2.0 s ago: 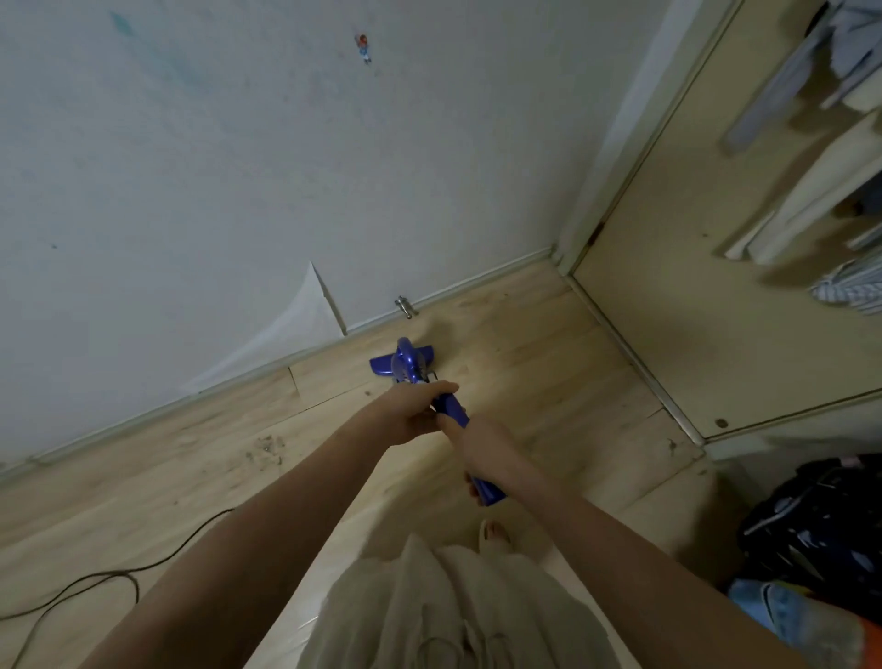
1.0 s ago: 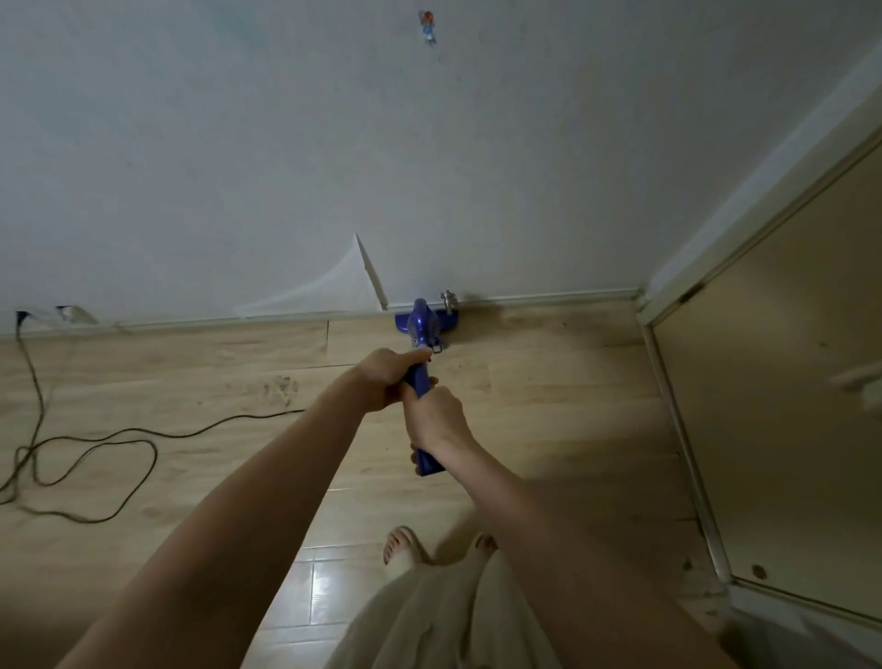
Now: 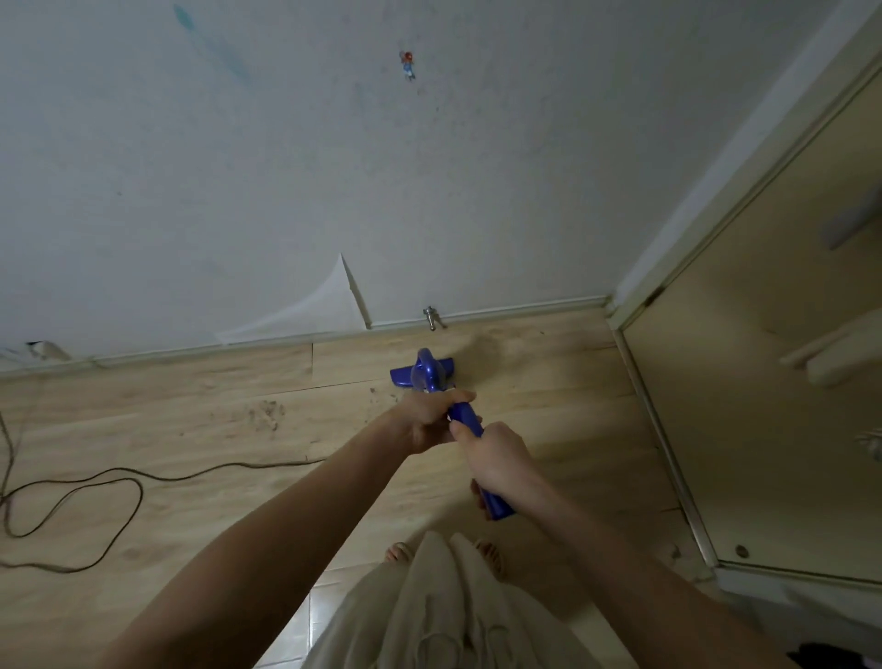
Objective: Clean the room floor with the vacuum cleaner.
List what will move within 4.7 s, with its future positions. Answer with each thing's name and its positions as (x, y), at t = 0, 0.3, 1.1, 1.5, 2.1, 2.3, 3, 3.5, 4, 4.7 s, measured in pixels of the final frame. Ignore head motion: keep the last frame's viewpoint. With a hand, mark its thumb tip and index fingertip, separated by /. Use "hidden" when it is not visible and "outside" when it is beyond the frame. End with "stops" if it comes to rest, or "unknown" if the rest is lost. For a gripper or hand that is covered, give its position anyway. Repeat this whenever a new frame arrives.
blue corded stick vacuum cleaner: (434, 385) (445, 379) (469, 368) (471, 360) (508, 309) (514, 303) (520, 315) (549, 349) (548, 342) (592, 343)
left hand: (476, 400)/(468, 404) (490, 394)/(481, 400) (512, 387)/(504, 393) (521, 382)/(513, 389) (539, 316)/(529, 326) (539, 312)/(524, 329) (558, 326)/(546, 336) (607, 367)/(601, 376) (604, 356)/(589, 360) (640, 376)/(625, 376)
right hand: (454, 421)/(465, 449) (473, 417)/(487, 447) (495, 409)/(501, 435) (504, 403)/(510, 429) (529, 333)/(535, 355) (527, 332)/(531, 352) (548, 342)/(556, 365) (610, 382)/(620, 406) (606, 370)/(614, 395) (638, 387)/(642, 415)

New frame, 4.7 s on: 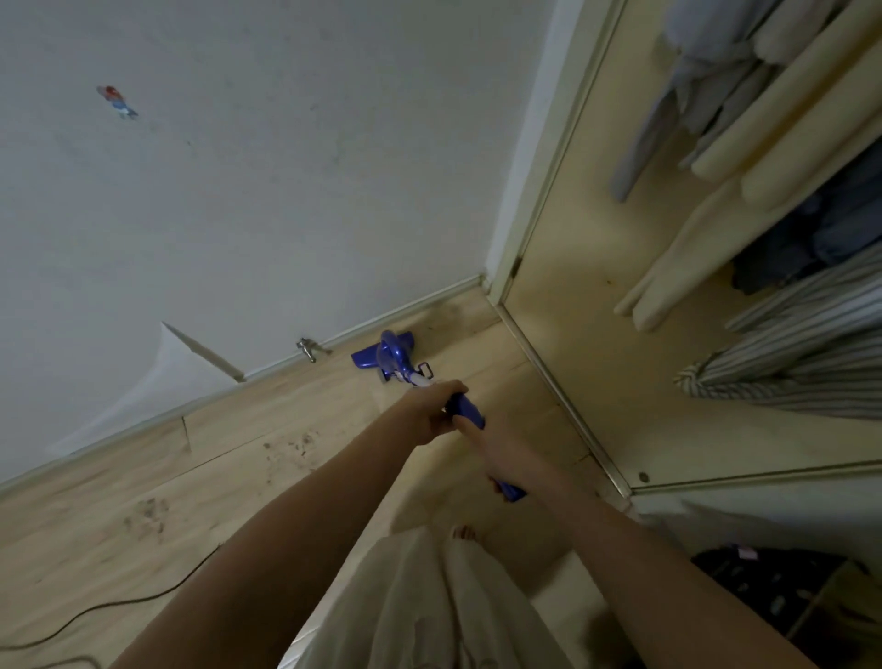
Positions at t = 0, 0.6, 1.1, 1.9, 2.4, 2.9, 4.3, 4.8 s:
blue corded stick vacuum cleaner: (411, 375) (401, 362) (430, 310) (453, 318) (474, 333) (469, 327) (512, 319) (507, 282)
left hand: (471, 390)/(459, 394) (457, 375)/(448, 380) (470, 307)/(456, 319) (502, 318)/(485, 331) (538, 340)/(522, 352) (536, 336)/(519, 342) (560, 330)/(546, 339) (553, 284)/(540, 296)
right hand: (457, 416)/(471, 441) (443, 398)/(455, 419) (465, 322)/(478, 343) (502, 335)/(513, 351) (532, 356)/(542, 383) (532, 351)/(542, 380) (563, 342)/(579, 358) (549, 299)/(560, 314)

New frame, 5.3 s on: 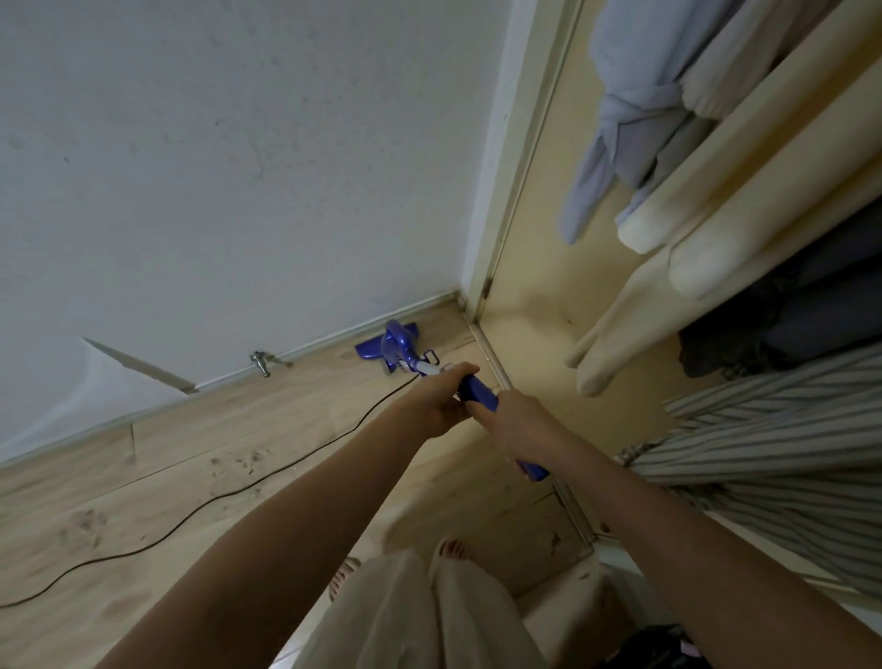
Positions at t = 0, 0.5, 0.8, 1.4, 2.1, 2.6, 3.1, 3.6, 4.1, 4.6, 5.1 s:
blue corded stick vacuum cleaner: (418, 364) (420, 367) (392, 357) (332, 380) (341, 398) (444, 393) (471, 363) (448, 299) (447, 270) (436, 251) (428, 242)
left hand: (485, 369)/(473, 378) (496, 358)/(486, 370) (453, 364)/(442, 374) (399, 394)/(386, 400) (418, 402)/(403, 403) (528, 414)/(506, 415) (548, 374)/(528, 380) (519, 309)/(502, 316) (525, 265)/(500, 281) (517, 249)/(508, 253) (511, 232)/(503, 239)
right hand: (468, 401)/(484, 415) (482, 378)/(509, 401) (432, 391)/(444, 408) (372, 421)/(385, 446) (394, 434)/(413, 465) (516, 443)/(528, 477) (537, 399)/(547, 432) (510, 340)/(527, 347) (516, 289)/(531, 297) (504, 268)/(515, 273) (500, 251)/(514, 258)

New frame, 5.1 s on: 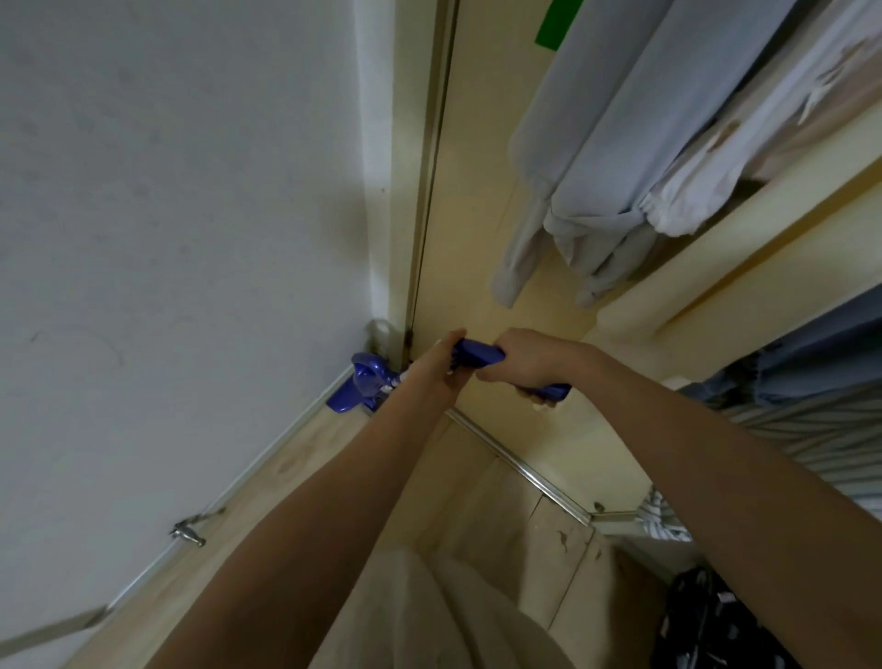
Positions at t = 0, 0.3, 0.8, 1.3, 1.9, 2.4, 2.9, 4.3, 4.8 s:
blue corded stick vacuum cleaner: (391, 381) (413, 416) (472, 633) (449, 637) (381, 593) outside outside outside outside
left hand: (471, 336)/(466, 346) (498, 398)/(485, 407) (557, 606)/(546, 619) (518, 658)/(497, 648) (436, 629)/(428, 624) outside outside outside outside
right hand: (480, 371)/(491, 366) (500, 447)/(514, 451) outside outside outside outside outside outside outside

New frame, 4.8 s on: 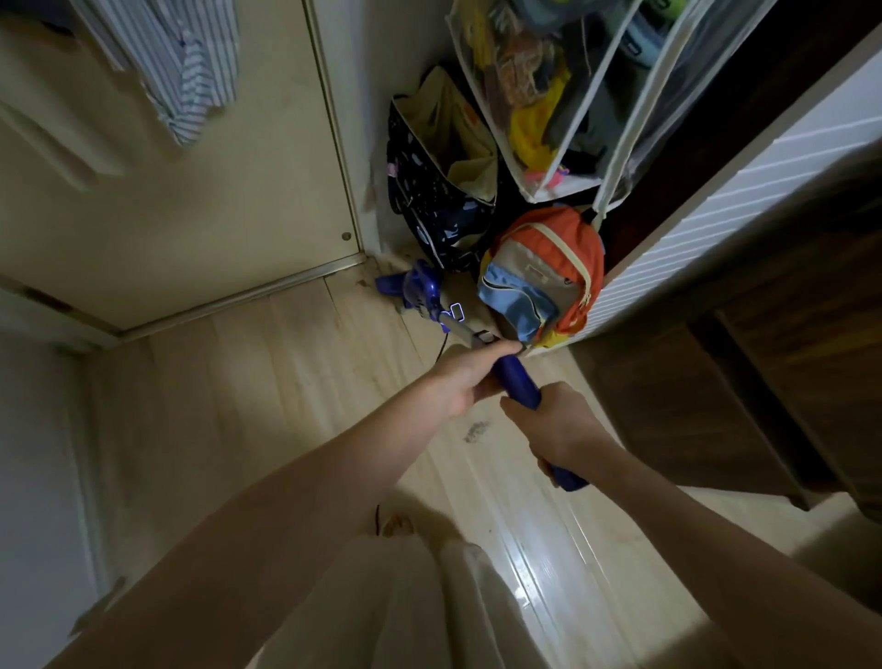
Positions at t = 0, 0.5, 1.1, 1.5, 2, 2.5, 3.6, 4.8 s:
blue corded stick vacuum cleaner: (453, 324) (463, 301) (501, 339) (586, 419) (622, 452) (614, 427) (473, 289) (564, 506)
left hand: (522, 348)/(512, 356) (533, 319)/(521, 325) (557, 357)/(550, 362) (647, 433)/(629, 428) (672, 477)/(667, 478) (658, 431)/(657, 436) (525, 299)/(515, 309) (607, 499)/(606, 512)
right hand: (504, 403)/(520, 414) (521, 368)/(537, 381) (554, 407)/(570, 410) (662, 497)/(681, 509) (700, 558)/(724, 574) (676, 503)/(685, 508) (517, 344)/(532, 354) (620, 589)/(646, 615)

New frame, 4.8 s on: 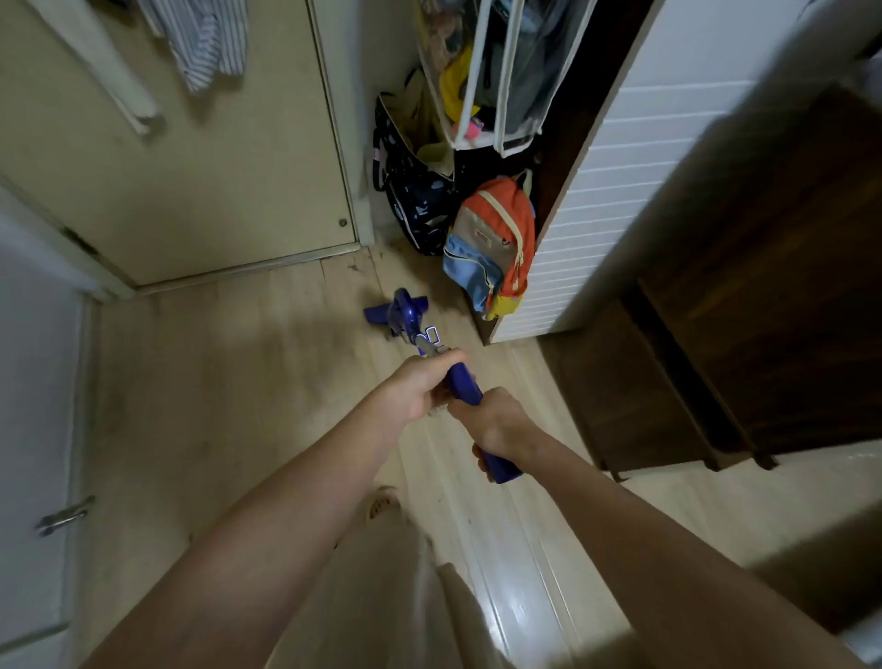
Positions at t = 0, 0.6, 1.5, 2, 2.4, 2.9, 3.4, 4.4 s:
blue corded stick vacuum cleaner: (423, 345) (511, 641) outside (499, 594) (549, 454) (569, 570) outside outside
left hand: (470, 359)/(467, 367) (552, 638)/(551, 648) outside (545, 605)/(539, 618) (595, 466)/(587, 481) (637, 581)/(617, 588) outside outside
right hand: (454, 405)/(470, 424) outside outside outside (595, 540)/(611, 556) outside outside outside

